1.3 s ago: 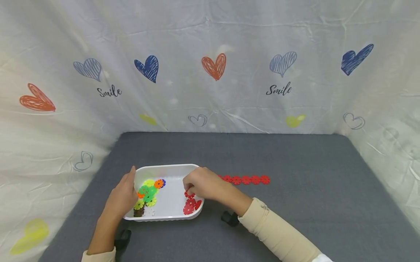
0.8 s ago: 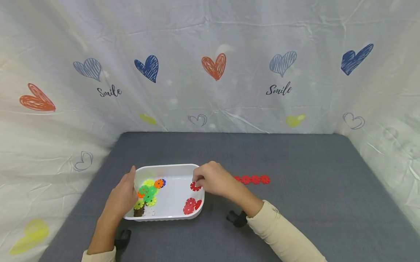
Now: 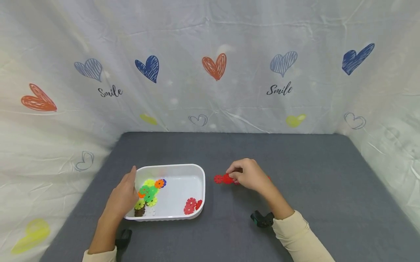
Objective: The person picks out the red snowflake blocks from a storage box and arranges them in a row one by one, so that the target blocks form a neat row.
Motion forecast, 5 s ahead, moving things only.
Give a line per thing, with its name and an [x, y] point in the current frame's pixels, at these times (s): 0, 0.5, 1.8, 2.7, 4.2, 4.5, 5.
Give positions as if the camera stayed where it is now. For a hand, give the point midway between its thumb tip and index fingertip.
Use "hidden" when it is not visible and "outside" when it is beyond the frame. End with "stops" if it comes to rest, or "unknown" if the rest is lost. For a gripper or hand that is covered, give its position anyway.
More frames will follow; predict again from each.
red snowflake block: [228, 178] [253, 177] [275, 178] stops
red snowflake block: [198, 205] [198, 205] [198, 205] [198, 205] [188, 207] [185, 193] [187, 188]
red snowflake block: [191, 202] [191, 202] [191, 202] [191, 202] hidden [186, 194] [188, 194]
red snowflake block: [188, 210] [188, 210] [188, 210] [188, 210] hidden [186, 196] [186, 196]
right hand: [227, 176] [253, 174] [271, 180] [222, 176] [190, 206] [185, 196] [184, 189]

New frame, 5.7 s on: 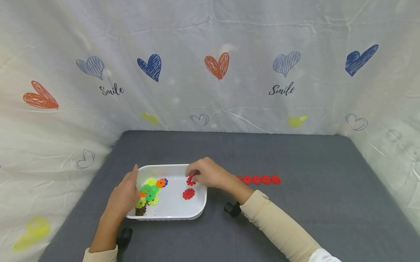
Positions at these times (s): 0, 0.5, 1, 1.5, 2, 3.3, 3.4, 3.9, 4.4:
red snowflake block: [191, 180] [204, 174] [230, 176] [267, 174] [287, 178] stops
right hand: [188, 178] [203, 173] [230, 174] [267, 172] [286, 177] [183, 191] [184, 195] [186, 195] [187, 195]

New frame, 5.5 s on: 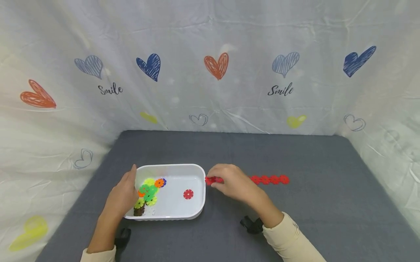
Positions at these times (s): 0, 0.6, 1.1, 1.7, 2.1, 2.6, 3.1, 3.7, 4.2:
red snowflake block: [210, 180] [232, 173] [255, 172] [287, 177] [297, 179] [294, 178] stops
right hand: [208, 183] [231, 180] [254, 177] [288, 179] [295, 182] [292, 181] stops

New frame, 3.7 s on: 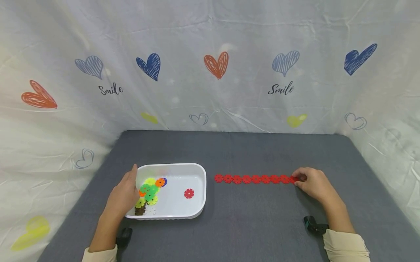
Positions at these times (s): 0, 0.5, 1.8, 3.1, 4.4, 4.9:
red snowflake block: [189, 194] [189, 194] [186, 198] [190, 203] [235, 184] [265, 178]
right hand: [293, 182] [292, 181] [186, 196] [188, 205] [236, 183] [265, 178]

